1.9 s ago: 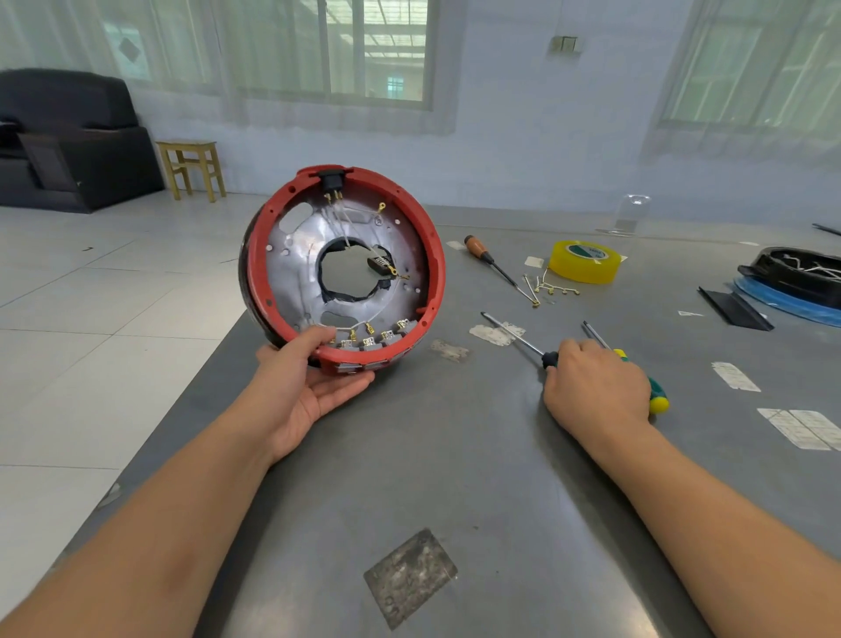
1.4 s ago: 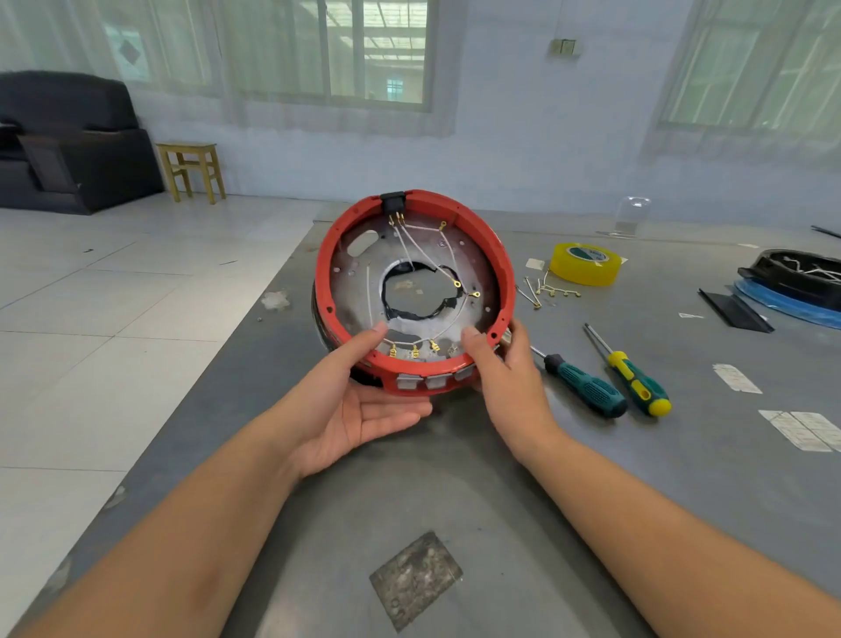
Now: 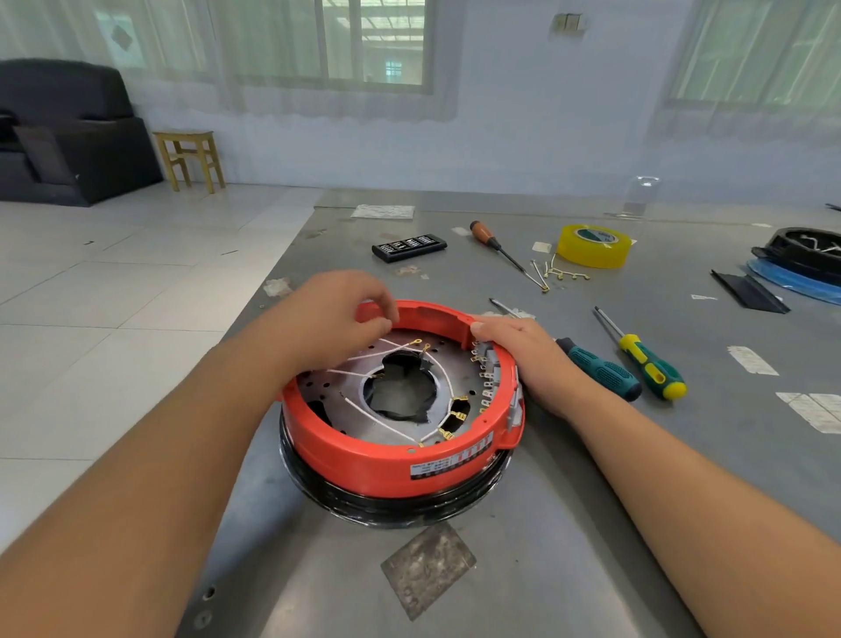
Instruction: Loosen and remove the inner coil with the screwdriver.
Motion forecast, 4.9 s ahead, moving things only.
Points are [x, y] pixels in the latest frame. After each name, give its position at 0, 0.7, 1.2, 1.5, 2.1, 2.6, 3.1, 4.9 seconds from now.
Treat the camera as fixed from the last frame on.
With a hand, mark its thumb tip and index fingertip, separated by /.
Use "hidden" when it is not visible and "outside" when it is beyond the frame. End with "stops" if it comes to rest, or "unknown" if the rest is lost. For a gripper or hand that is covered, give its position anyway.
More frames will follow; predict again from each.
long white wire with several brass terminals: [449, 395] [444, 335] [423, 275] [438, 267] [413, 297] [433, 300] [431, 339] [326, 354]
left hand: [386, 320]/[392, 321] [381, 309]/[383, 317] [363, 288]/[358, 294] [357, 296]/[362, 291] [356, 302]/[367, 299] [367, 327]/[364, 334] [348, 330]/[365, 302] [347, 299]/[331, 335]
right hand: [468, 323]/[453, 325] [463, 314]/[448, 324] [445, 298]/[431, 307] [486, 265]/[470, 275] [484, 287]/[472, 292] [479, 307]/[477, 323] [472, 309]/[465, 314] [477, 306]/[453, 314]

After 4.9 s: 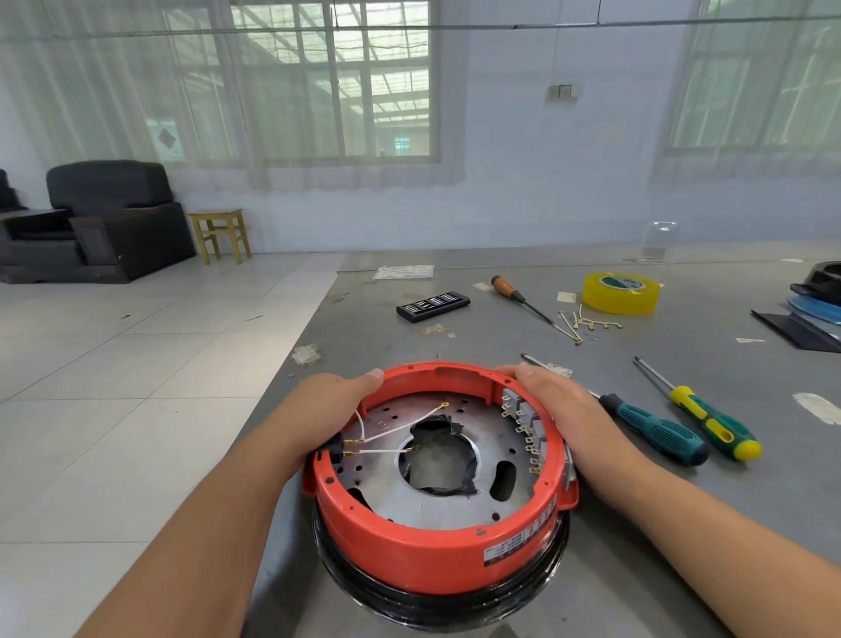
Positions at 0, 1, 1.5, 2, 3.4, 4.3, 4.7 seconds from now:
round red and black appliance base: [440, 487] [416, 397] [452, 376] [479, 341] [415, 316] [439, 316] [446, 315]
teal-handled flathead screwdriver: [614, 405] [614, 405] [614, 405] [614, 405] [601, 388] [569, 396] [566, 401]
long white wire with several brass terminals: [360, 424] [352, 397] [346, 289] stops
left hand: [380, 364]/[363, 402] [334, 352]/[341, 378] [364, 345]/[321, 338] [429, 369]/[433, 389] [415, 376]/[382, 369] [417, 391]/[402, 377] [421, 399]/[403, 374]
right hand: [516, 366]/[490, 375] [522, 349]/[514, 353] [501, 378]/[523, 361] [537, 354]/[553, 322] [591, 388]/[588, 390] [562, 399]/[548, 382] [561, 407]/[544, 391]

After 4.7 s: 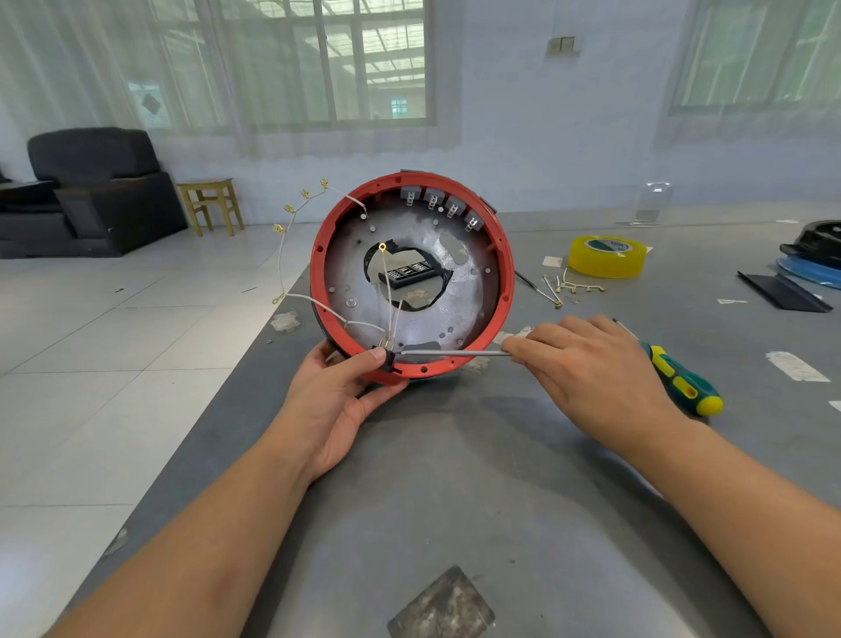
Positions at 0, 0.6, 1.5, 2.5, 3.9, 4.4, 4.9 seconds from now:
round red and black appliance base: [411, 276] [410, 275] [380, 269] [406, 274] [400, 271] [401, 276] [390, 280]
teal-handled flathead screwdriver: [509, 354] [508, 354] [480, 369] [500, 368] [497, 362] [499, 370] [488, 382]
left hand: [388, 360]/[373, 337] [386, 361]/[375, 336] [372, 351]/[361, 335] [377, 361]/[372, 339] [374, 361]/[367, 339] [370, 361]/[364, 338] [356, 368]/[354, 365]
right hand: [529, 367]/[512, 351] [526, 358]/[513, 349] [498, 380]/[493, 378] [510, 366]/[510, 372] [508, 363]/[506, 364] [510, 367]/[505, 369] [499, 374]/[496, 375]

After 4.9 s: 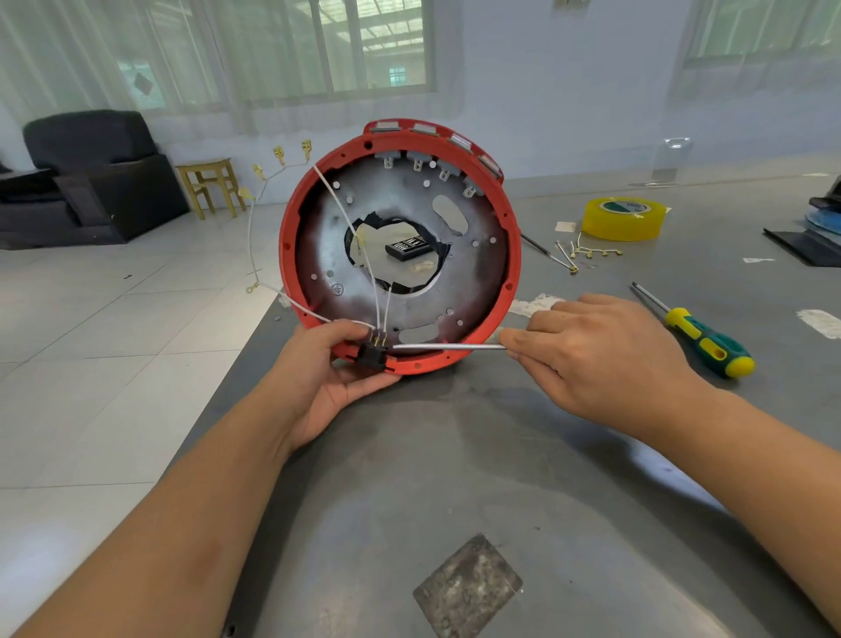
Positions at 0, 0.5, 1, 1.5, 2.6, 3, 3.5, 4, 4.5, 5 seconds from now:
round red and black appliance base: [399, 247] [391, 247] [395, 247] [397, 245] [361, 235] [366, 237] [345, 237] [355, 240] stops
teal-handled flathead screwdriver: [509, 347] [508, 345] [508, 347] [507, 348] [494, 356] [493, 357] [524, 355] [541, 364] [556, 361] [556, 361]
short white wire with ring terminal: [388, 306] [388, 306] [388, 306] [388, 306] [388, 306] [388, 306] [388, 306] [388, 306] [355, 353] [379, 342]
right hand: [517, 340]/[513, 342] [519, 335]/[516, 336] [515, 343]/[498, 338] [520, 345]/[501, 337] [497, 357]/[483, 348] [496, 359]/[482, 350] [526, 352]/[514, 353] [540, 363]/[521, 357] [369, 362]/[408, 370] [408, 352]/[415, 361]

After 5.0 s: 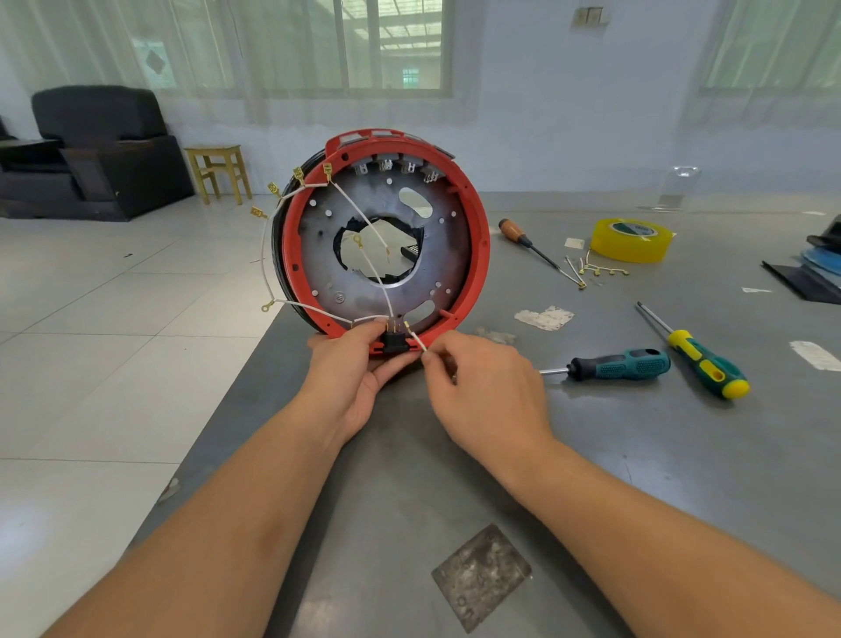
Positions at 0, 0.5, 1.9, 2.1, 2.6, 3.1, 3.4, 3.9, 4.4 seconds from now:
round red and black appliance base: [380, 242] [382, 235] [377, 231] [377, 230] [379, 230] [386, 229] [390, 234] [394, 242] [414, 243]
teal-handled flathead screwdriver: [565, 371] [565, 371] [565, 371] [565, 371] [565, 371] [565, 371] [552, 373] [549, 373] [552, 342]
short white wire with ring terminal: [418, 341] [522, 324] [533, 279] [535, 277] [537, 268] stops
left hand: [392, 329]/[373, 324] [396, 314]/[370, 307] [394, 307]/[368, 294] [394, 308]/[370, 297] [395, 308]/[369, 296] [393, 311]/[372, 295] [392, 322]/[374, 303] [399, 326]/[380, 312] [405, 342]/[379, 310]
right hand: [431, 352]/[435, 361] [545, 303]/[526, 317] [521, 296]/[531, 273] [538, 277]/[539, 279] [516, 281]/[539, 285] [523, 285]/[528, 277] [536, 367]/[549, 366] [532, 372]/[541, 375] [546, 339]/[543, 338]

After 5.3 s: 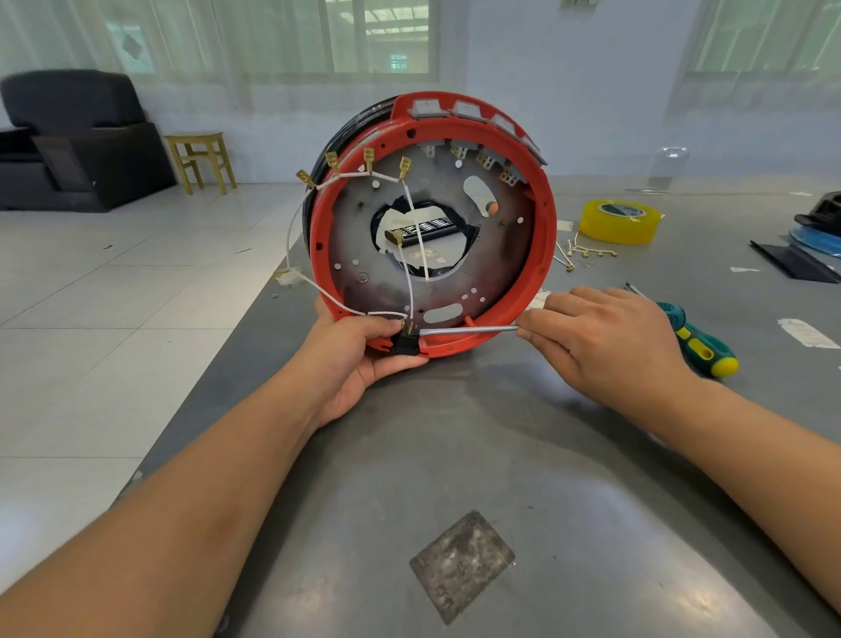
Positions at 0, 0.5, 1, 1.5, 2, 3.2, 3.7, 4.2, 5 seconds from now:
round red and black appliance base: [428, 226] [413, 222] [393, 219] [393, 221] [415, 222] [384, 219] [383, 220] [391, 224] [399, 224]
teal-handled flathead screwdriver: [541, 326] [537, 335] [526, 349] [535, 337] [537, 337] [521, 344] [529, 364] [536, 359] [536, 359]
left hand: [397, 336]/[382, 297] [391, 337]/[395, 320] [387, 332]/[393, 316] [387, 333]/[391, 316] [390, 337]/[390, 317] [384, 330]/[390, 312] [384, 330]/[384, 311] [389, 330]/[375, 307] [395, 325]/[370, 298]
right hand: [527, 324]/[531, 324] [521, 332]/[525, 336] [509, 343]/[519, 355] [518, 334]/[522, 339] [521, 335]/[522, 341] [510, 339]/[512, 347] [515, 364]/[518, 363] [443, 330]/[446, 320] [404, 297]/[407, 309]

